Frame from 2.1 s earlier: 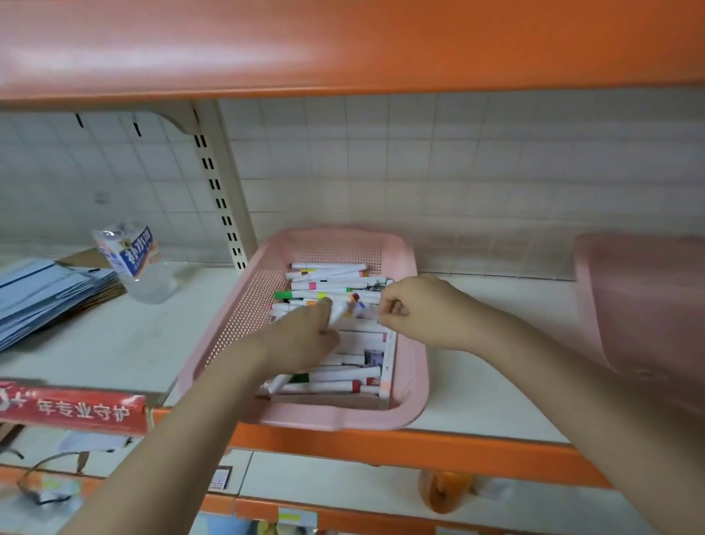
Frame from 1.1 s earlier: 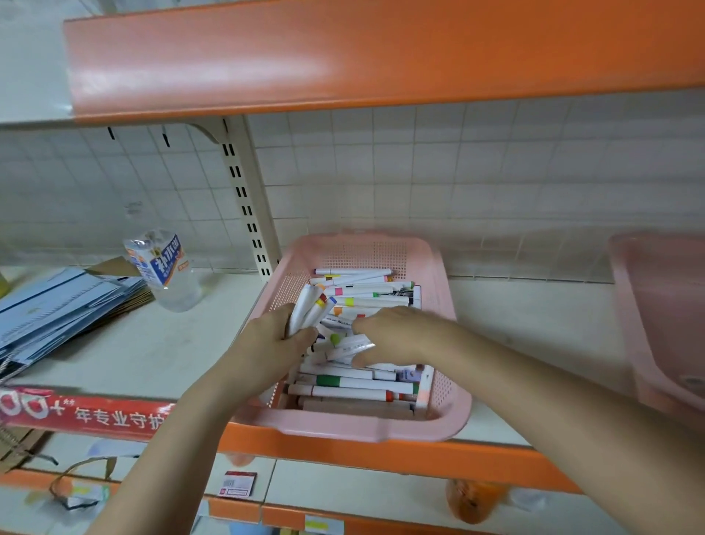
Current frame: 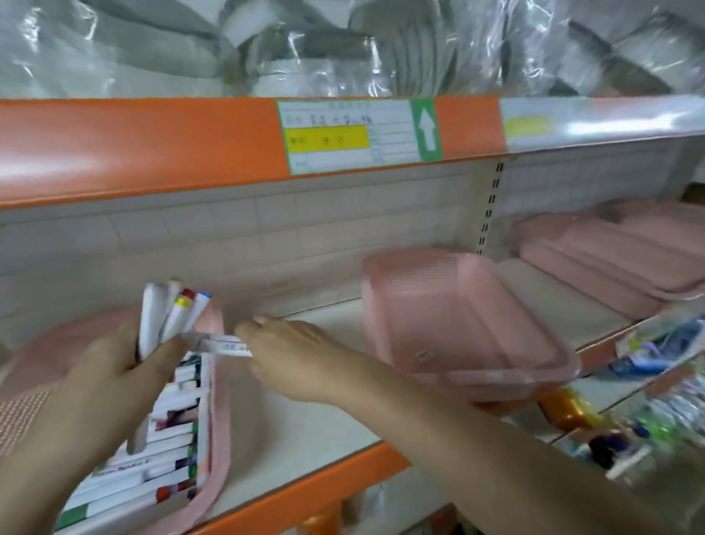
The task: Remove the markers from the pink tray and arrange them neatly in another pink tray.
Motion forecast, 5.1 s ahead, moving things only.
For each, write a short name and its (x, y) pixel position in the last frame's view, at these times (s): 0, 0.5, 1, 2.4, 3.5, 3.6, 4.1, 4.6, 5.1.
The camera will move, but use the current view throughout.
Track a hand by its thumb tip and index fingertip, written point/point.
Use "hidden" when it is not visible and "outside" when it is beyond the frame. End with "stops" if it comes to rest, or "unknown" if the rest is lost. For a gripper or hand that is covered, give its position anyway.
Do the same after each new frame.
bunch of white markers with coloured ends: (163, 325) (436, 272) (603, 244) (589, 238) (579, 225) (579, 222) (573, 225) stops
small bunch of white markers: (224, 345) outside outside outside (657, 209) (659, 208) (628, 214) (655, 210) (641, 213)
left hand: (176, 342)/(166, 371) (441, 284)/(442, 317) (604, 257)/(623, 265) (591, 248)/(599, 251) (582, 231)/(581, 236) (583, 227)/(580, 232) (578, 229)/(572, 235) (578, 233)/(571, 238) (576, 237)/(582, 242)
right hand: (252, 354)/(245, 337) (480, 287)/(473, 279) (609, 263)/(606, 261) (617, 238)/(607, 240) (572, 243)/(565, 248) (577, 240)/(570, 245) (559, 243)/(549, 245) (570, 253)/(567, 248) (564, 244)/(560, 245)

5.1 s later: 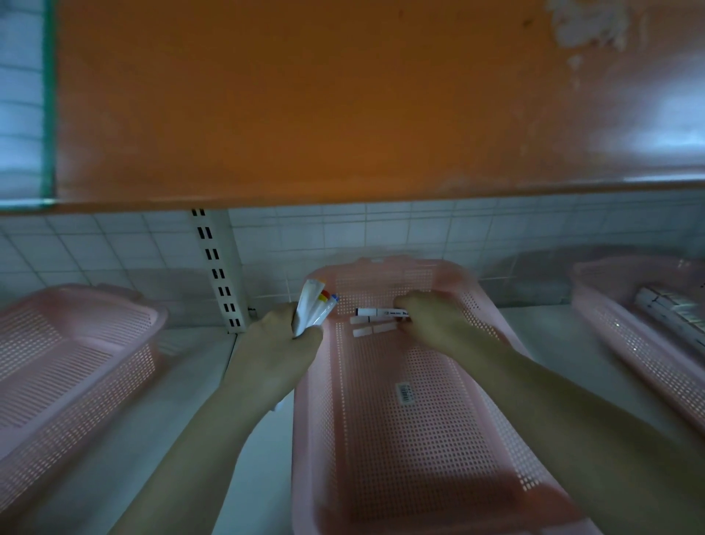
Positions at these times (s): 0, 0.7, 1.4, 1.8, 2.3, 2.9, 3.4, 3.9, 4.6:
bunch of white markers with coloured ends: (312, 308) (313, 310) (319, 331) (354, 348) (335, 324) (316, 328) (313, 334) (331, 345) (307, 326)
white marker with blue end: hidden hidden (349, 308) (371, 350) (384, 340) (378, 341) (380, 334) (381, 340) (381, 340)
white marker with red cap: hidden hidden hidden hidden (359, 294) (341, 294) (337, 301) (349, 344) (388, 356)
left hand: (311, 325)/(304, 339) (314, 324)/(308, 333) (341, 314)/(333, 333) (379, 329)/(377, 348) (348, 314)/(350, 312) (336, 312)/(333, 327) (332, 319)/(328, 336) (365, 324)/(356, 345) (328, 309)/(332, 316)
right hand: (402, 314)/(400, 315) (400, 329)/(394, 321) (386, 317)/(384, 304) (386, 335)/(388, 317) (425, 344)/(422, 333) (400, 330)/(395, 323) (406, 322)/(401, 316) (370, 332)/(372, 316) (407, 341)/(403, 330)

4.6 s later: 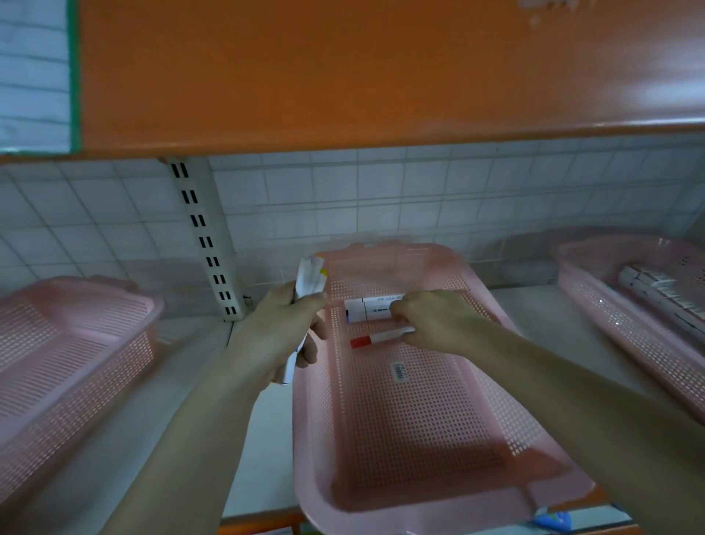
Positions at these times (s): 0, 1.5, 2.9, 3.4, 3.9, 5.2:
bunch of white markers with coloured ends: (303, 309) (331, 308) (311, 307) (330, 302) (303, 293) (374, 331)
white marker with red cap: (382, 336) (368, 323) stops
white marker with yellow end: (319, 282) (347, 340) (371, 328) stops
white marker with pale orange end: hidden hidden (331, 295) (359, 321) (381, 341) hidden
left hand: (323, 291)/(327, 298) (347, 309)/(348, 314) (318, 309)/(325, 309) (349, 306)/(348, 322) (312, 300)/(313, 305) (356, 316)/(361, 330)
right hand: (401, 323)/(396, 313) (383, 334)/(386, 328) (396, 310)/(393, 304) (374, 324)/(375, 315) (402, 332)/(398, 322) (397, 333)/(396, 329)

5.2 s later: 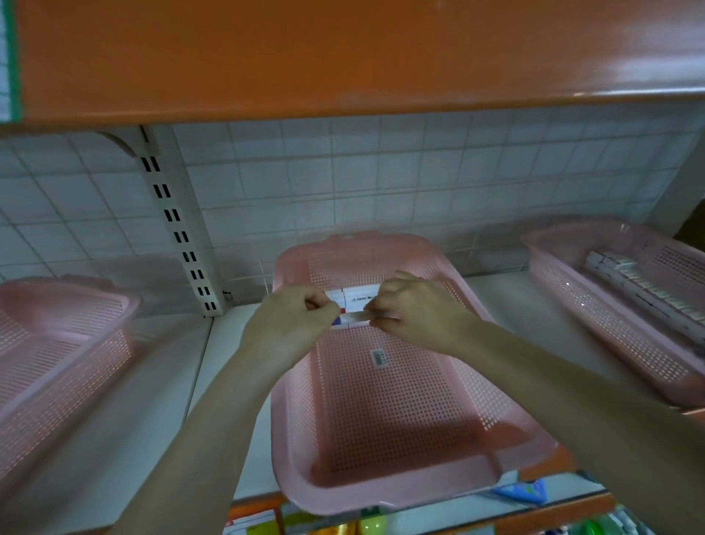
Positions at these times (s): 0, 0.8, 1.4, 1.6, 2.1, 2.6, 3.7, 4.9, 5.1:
bunch of white markers with coloured ends: (350, 318) (354, 330) (347, 332) stops
left hand: (332, 305)/(338, 318) (288, 295)/(300, 307) (252, 334)/(254, 350) (222, 340)/(217, 360) outside outside outside outside outside
right hand: (375, 321)/(374, 317) (380, 313)/(377, 313) (358, 312)/(361, 307) (322, 334)/(329, 325) (36, 393)/(56, 375) outside outside outside outside

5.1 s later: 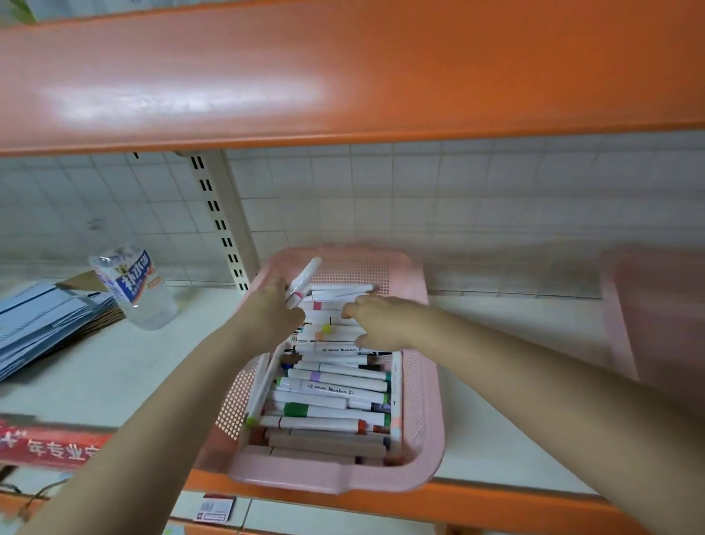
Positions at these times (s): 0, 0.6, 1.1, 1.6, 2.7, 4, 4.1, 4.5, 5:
bunch of white markers with pink band: (300, 286) (287, 293) (354, 265) outside outside outside outside outside outside
bunch of white markers with yellow band: (334, 330) (320, 328) (417, 282) outside outside outside outside outside outside
left hand: (298, 309)/(293, 302) (288, 308)/(281, 312) (374, 269)/(355, 280) outside/(699, 340) outside outside outside outside outside
right hand: (358, 338)/(346, 312) (339, 334)/(343, 320) (429, 291)/(435, 276) outside outside outside outside outside outside

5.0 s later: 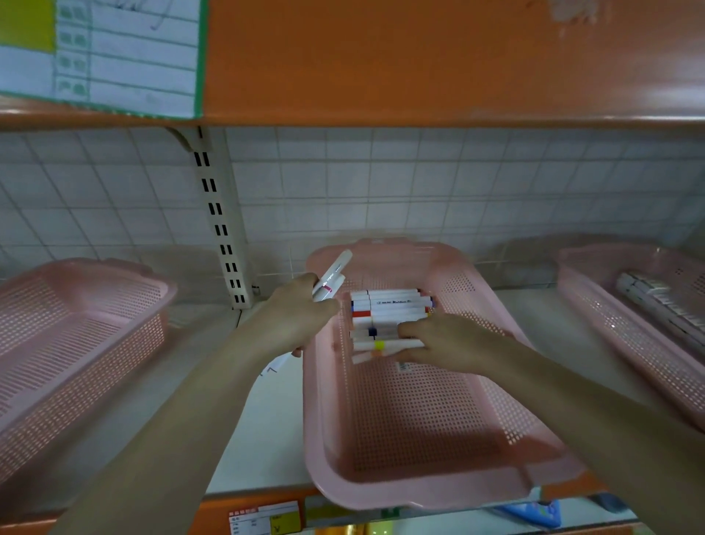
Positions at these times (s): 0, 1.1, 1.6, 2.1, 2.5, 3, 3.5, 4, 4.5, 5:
bunch of white markers with pink band: (328, 282) (346, 291) (359, 294) (361, 304) (366, 277) (357, 271) (367, 276) (371, 276) (359, 284) (374, 311)
white marker with pink end: hidden hidden hidden (305, 403) (359, 387) (399, 355) (403, 392) (379, 376) (385, 365) (394, 366)
left hand: (334, 299)/(330, 300) (355, 311)/(350, 307) (374, 311)/(367, 301) (381, 314)/(369, 322) (378, 280)/(370, 290) (368, 277)/(359, 283) (376, 289)/(372, 289) (381, 289)/(379, 285) (372, 292)/(367, 301) (403, 318)/(378, 342)
right hand: (392, 353)/(402, 348) (399, 359)/(406, 352) (410, 346)/(409, 350) (394, 314)/(400, 310) (351, 352)/(363, 346) (398, 364)/(401, 358) (399, 369)/(386, 375) (394, 377)/(394, 366) (413, 359)/(413, 350) (388, 334)/(392, 313)

